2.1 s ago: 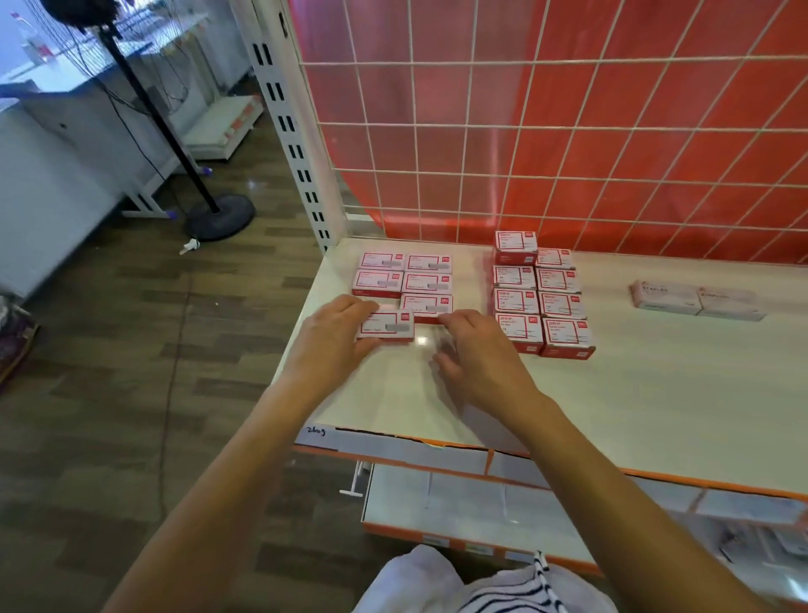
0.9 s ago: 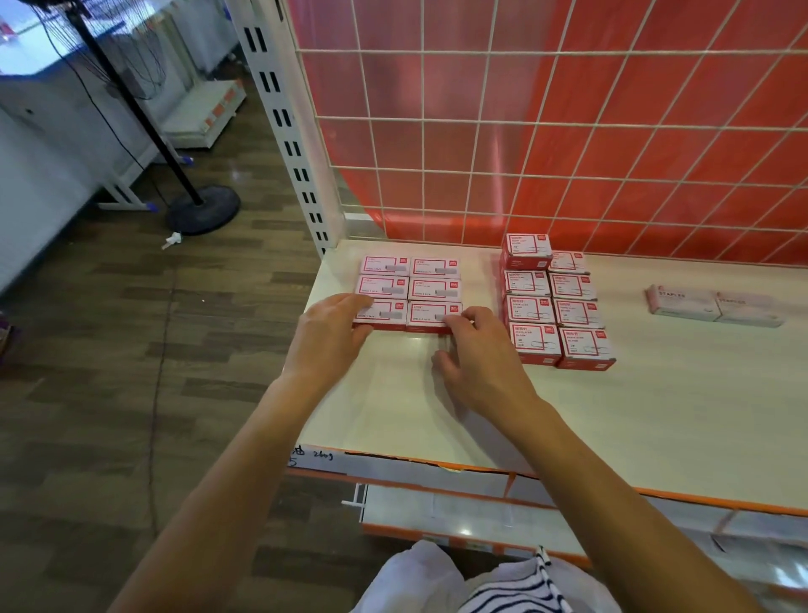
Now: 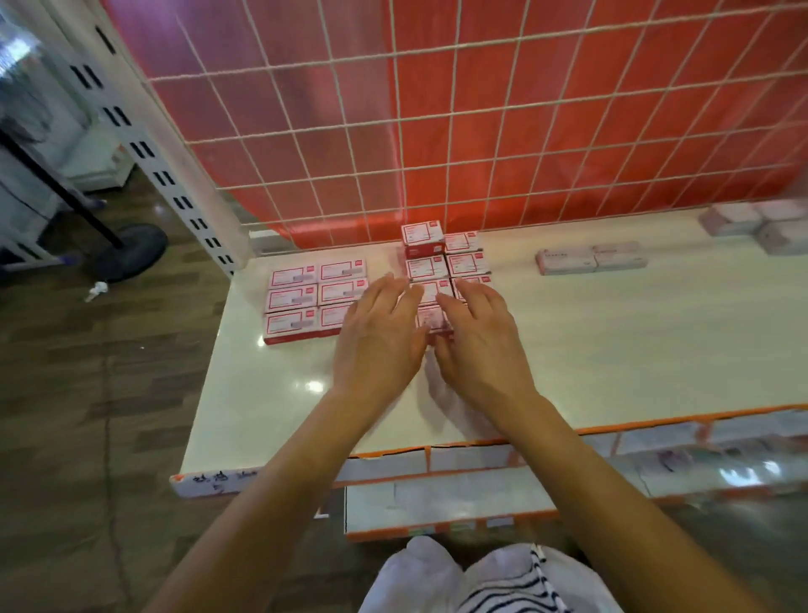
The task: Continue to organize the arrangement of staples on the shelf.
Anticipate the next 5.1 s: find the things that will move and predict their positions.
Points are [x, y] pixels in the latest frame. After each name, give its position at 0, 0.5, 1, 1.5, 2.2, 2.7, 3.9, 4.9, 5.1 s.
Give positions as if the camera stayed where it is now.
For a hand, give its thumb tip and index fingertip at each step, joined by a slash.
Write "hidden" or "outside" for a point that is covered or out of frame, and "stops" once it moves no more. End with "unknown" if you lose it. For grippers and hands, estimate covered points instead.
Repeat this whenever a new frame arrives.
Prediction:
left hand: [423, 327]/[416, 287] [617, 357]/[621, 315] outside outside outside outside outside outside outside
right hand: [440, 338]/[444, 298] [639, 371]/[651, 328] outside outside outside outside outside outside outside

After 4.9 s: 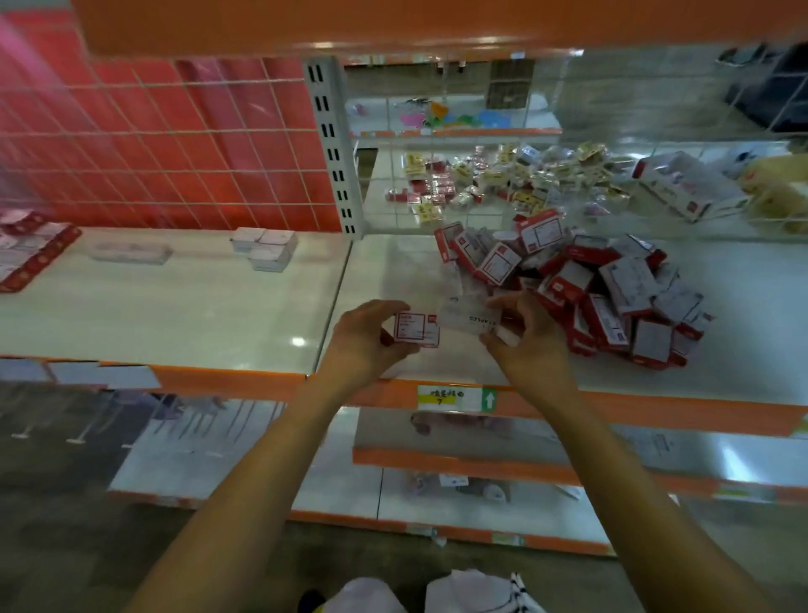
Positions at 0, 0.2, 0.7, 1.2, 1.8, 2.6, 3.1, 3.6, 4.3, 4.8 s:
small red and white staple box: [415, 329] [350, 338] [175, 363] [115, 356] [131, 301] [92, 291] [68, 281] [56, 284] [61, 289] [66, 289]
white staples box: [471, 316] [399, 330] [198, 360] [133, 351] [150, 291] [105, 281] [69, 279] [65, 279] [81, 286] [85, 280]
left hand: [415, 348]/[406, 307] [350, 359]/[339, 316] [173, 384]/[166, 339] [113, 375]/[106, 333] [128, 316]/[122, 283] [93, 303]/[93, 273] [67, 292]/[78, 260] [54, 296]/[70, 264] [59, 299]/[78, 266] [63, 299]/[79, 266]
right hand: [480, 331]/[488, 306] [419, 345]/[423, 319] [246, 369]/[238, 340] [186, 360]/[182, 334] [196, 307]/[188, 289] [148, 304]/[147, 279] [90, 303]/[120, 282] [79, 297]/[121, 278] [107, 280]/[142, 277] [118, 297]/[134, 271]

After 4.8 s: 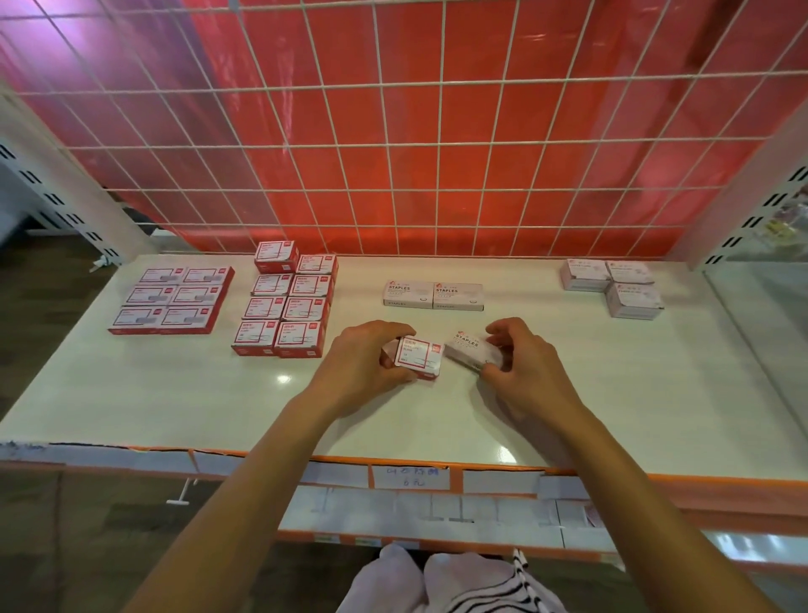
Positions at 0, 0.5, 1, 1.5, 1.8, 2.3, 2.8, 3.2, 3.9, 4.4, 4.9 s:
small red and white staple box: [419, 356] [414, 355] [415, 351] [415, 348] [412, 350] [411, 349] [415, 349] [415, 348] [309, 342] [301, 280] [305, 249]
white staples box: [473, 351] [479, 351] [471, 363] [470, 345] [468, 333] [461, 321] [458, 317] [456, 317] [464, 318] stops
left hand: [418, 371]/[412, 322] [413, 371]/[407, 323] [413, 367]/[409, 319] [414, 364]/[408, 317] [411, 365]/[406, 319] [410, 366]/[404, 320] [411, 366]/[404, 320] [411, 365]/[402, 318] [319, 354]/[314, 310] [300, 317]/[285, 274] [310, 325]/[302, 298]
right hand: [480, 364]/[486, 327] [491, 356]/[497, 341] [486, 375]/[489, 346] [489, 356]/[488, 322] [489, 342]/[486, 312] [480, 329]/[480, 305] [473, 327]/[478, 306] [468, 326]/[469, 307] [317, 356]/[318, 308] [317, 289]/[317, 263] [320, 258]/[322, 247]

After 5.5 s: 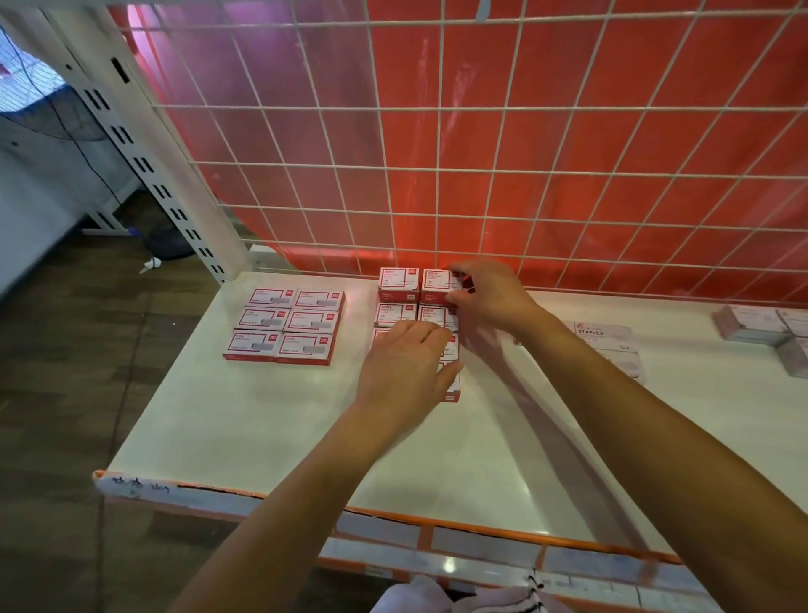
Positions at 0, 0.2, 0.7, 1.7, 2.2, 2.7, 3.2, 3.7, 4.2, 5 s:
small red and white staple box: hidden hidden hidden outside outside outside outside outside [697, 367] [592, 367]
small red and white staple box: hidden hidden hidden outside outside outside outside outside [758, 372] [651, 352]
left hand: [460, 353]/[449, 322] [462, 352]/[451, 321] [550, 347]/[551, 307] outside outside outside outside outside [679, 388]/[667, 341] [582, 385]/[567, 339]
right hand: [444, 292]/[441, 275] [444, 292]/[446, 271] [565, 327]/[571, 298] outside outside outside outside outside [754, 388]/[767, 340] [647, 359]/[657, 325]

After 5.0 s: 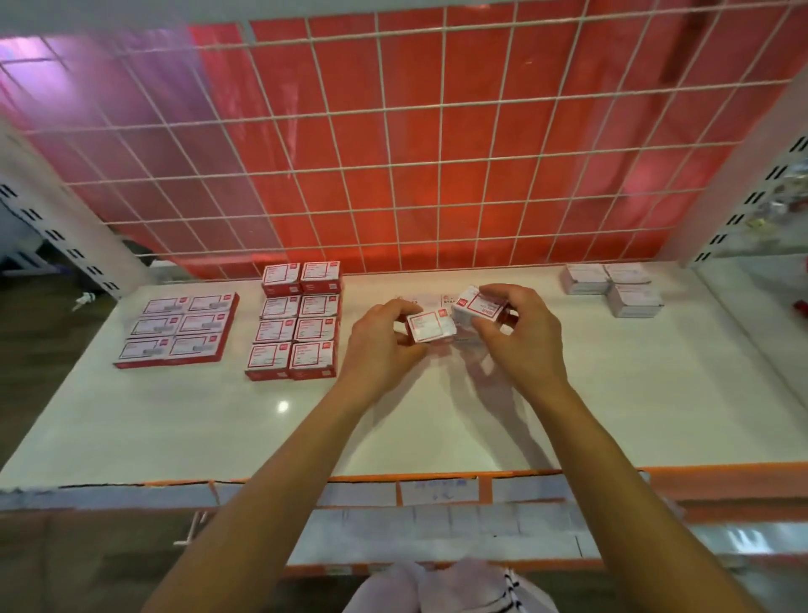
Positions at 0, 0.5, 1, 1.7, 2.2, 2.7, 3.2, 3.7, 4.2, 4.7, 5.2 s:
small red and white staple box: [431, 326] [376, 327] [254, 302] [237, 294] [235, 290] [182, 281] [182, 281] [182, 281] [182, 281] [182, 281] [212, 290]
small red and white staple box: [480, 307] [433, 320] [348, 313] [328, 312] [325, 313] [320, 292] [288, 297] [289, 308] [317, 292] stops
left hand: [433, 344]/[419, 307] [382, 341]/[369, 306] [275, 319]/[272, 287] [266, 312]/[264, 277] [269, 308]/[264, 277] [298, 299]/[303, 286] [313, 305]/[298, 277] [297, 325]/[287, 287] [275, 315]/[272, 282] [282, 317]/[279, 285] [274, 312]/[263, 282]
right hand: [476, 314]/[481, 284] [426, 330]/[432, 303] [342, 321]/[347, 297] [323, 318]/[329, 298] [323, 318]/[325, 299] [312, 297]/[327, 275] [325, 320]/[304, 279] [295, 320]/[289, 283] [322, 302]/[324, 267] [317, 305]/[318, 273] [311, 303]/[322, 261]

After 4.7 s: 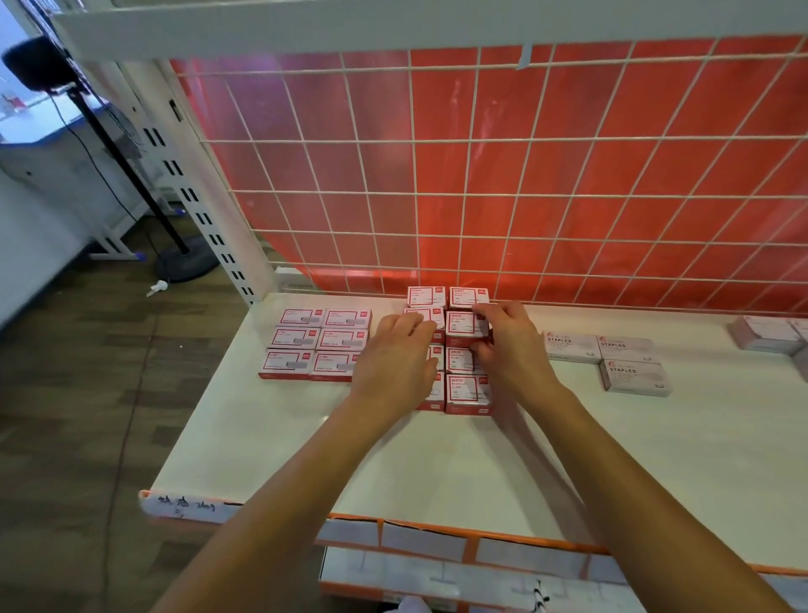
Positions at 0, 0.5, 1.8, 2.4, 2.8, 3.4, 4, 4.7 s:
left hand: [439, 346]/[435, 310] [424, 338]/[411, 304] [438, 342]/[441, 280] [438, 331]/[439, 276] [423, 284]/[436, 302] [438, 289]/[420, 271] [565, 356]/[576, 314] outside
right hand: [475, 336]/[474, 301] [468, 333]/[479, 289] [448, 342]/[460, 283] [444, 343]/[462, 280] [468, 305]/[465, 294] [504, 296]/[504, 281] [580, 364]/[590, 340] outside

